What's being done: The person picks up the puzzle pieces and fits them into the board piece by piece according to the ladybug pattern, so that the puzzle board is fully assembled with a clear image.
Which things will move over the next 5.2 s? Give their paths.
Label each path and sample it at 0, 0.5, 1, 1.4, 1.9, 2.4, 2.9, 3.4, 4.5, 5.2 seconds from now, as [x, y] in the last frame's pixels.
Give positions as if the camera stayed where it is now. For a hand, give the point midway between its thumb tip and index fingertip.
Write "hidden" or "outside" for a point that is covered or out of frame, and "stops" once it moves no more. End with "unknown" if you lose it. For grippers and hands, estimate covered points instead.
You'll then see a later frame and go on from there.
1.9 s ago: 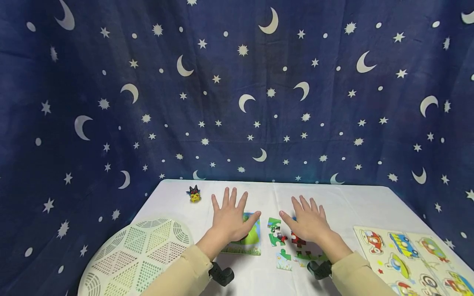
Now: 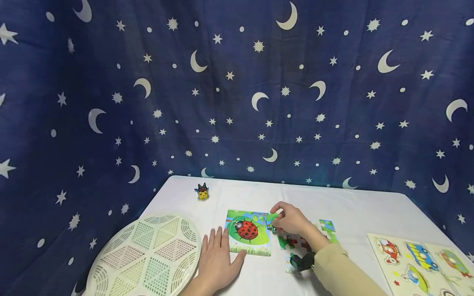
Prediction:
green and blue corner puzzle piece: [272, 218] [253, 219] [243, 218] [236, 216] stops
right hand: [274, 221] [258, 221] [249, 221] [241, 220] [240, 219] [255, 209] [284, 223] [301, 227] [313, 227] [307, 223]

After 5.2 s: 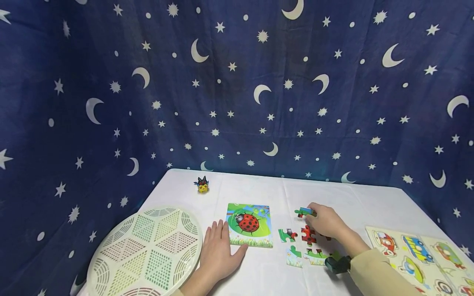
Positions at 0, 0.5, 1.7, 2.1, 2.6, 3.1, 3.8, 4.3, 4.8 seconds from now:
blue and green edge puzzle piece: [304, 212] [280, 210] [254, 211] [251, 210] stops
right hand: [308, 217] [285, 213] [260, 214] [256, 213] [252, 213] [248, 215] [252, 212] [270, 212] [295, 210]

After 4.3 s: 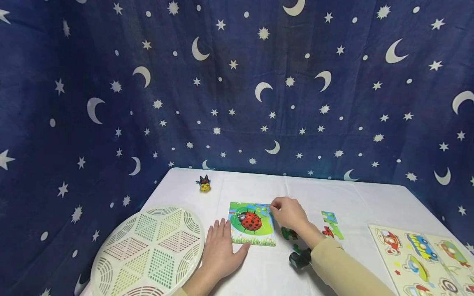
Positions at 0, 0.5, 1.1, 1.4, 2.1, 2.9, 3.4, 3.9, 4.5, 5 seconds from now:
blue leafy corner puzzle piece: [329, 217] [329, 217] [328, 216] [327, 216] [327, 215] [317, 209] [302, 207] [289, 211] [276, 212] [267, 210]
right hand: [272, 211] [297, 208] [320, 211] [330, 213] [333, 218] [323, 212] [306, 209] [293, 212] [279, 213] [271, 212]

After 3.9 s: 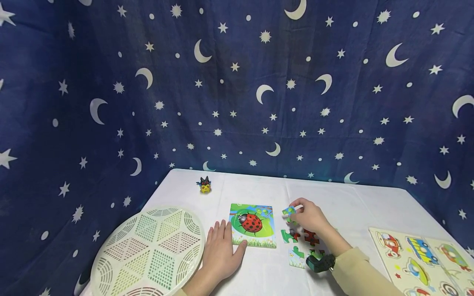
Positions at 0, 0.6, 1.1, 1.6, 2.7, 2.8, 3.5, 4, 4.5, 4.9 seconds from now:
blue leafy corner puzzle piece: [289, 213] [276, 214] [268, 212] [264, 211] stops
right hand: [293, 214] [279, 215] [271, 214] [268, 213] [266, 215] [267, 215] [270, 208] [279, 222] [291, 234] [293, 237]

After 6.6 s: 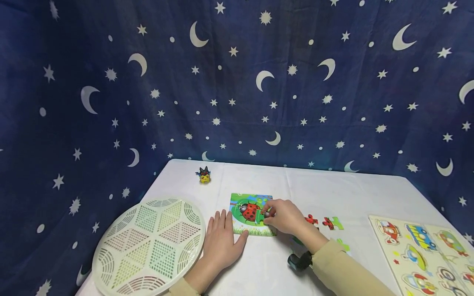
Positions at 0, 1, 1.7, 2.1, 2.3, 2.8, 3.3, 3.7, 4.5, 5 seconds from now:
green ladybug-head puzzle piece: [263, 215] [249, 211] [242, 211] stops
right hand: [265, 221] [253, 217] [247, 214] [244, 214] [243, 215] [244, 216] [244, 216] [248, 213] [286, 211] [306, 216]

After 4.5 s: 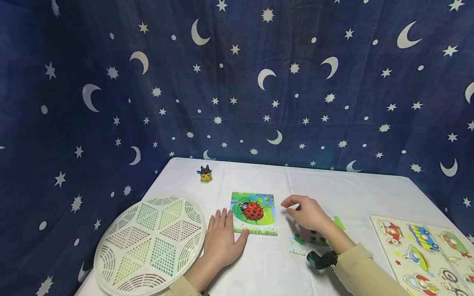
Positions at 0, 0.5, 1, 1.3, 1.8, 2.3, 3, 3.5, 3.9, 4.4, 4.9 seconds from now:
red black-spotted puzzle piece: [312, 224] [312, 224] [313, 222] [313, 222] [313, 219] [309, 217] [290, 215] [274, 212] [271, 209] [259, 210] [255, 211]
right hand: [287, 210] [307, 215] [313, 224] [314, 225] [314, 224] [310, 220] [291, 218] [276, 216] [271, 213] [264, 212] [259, 211]

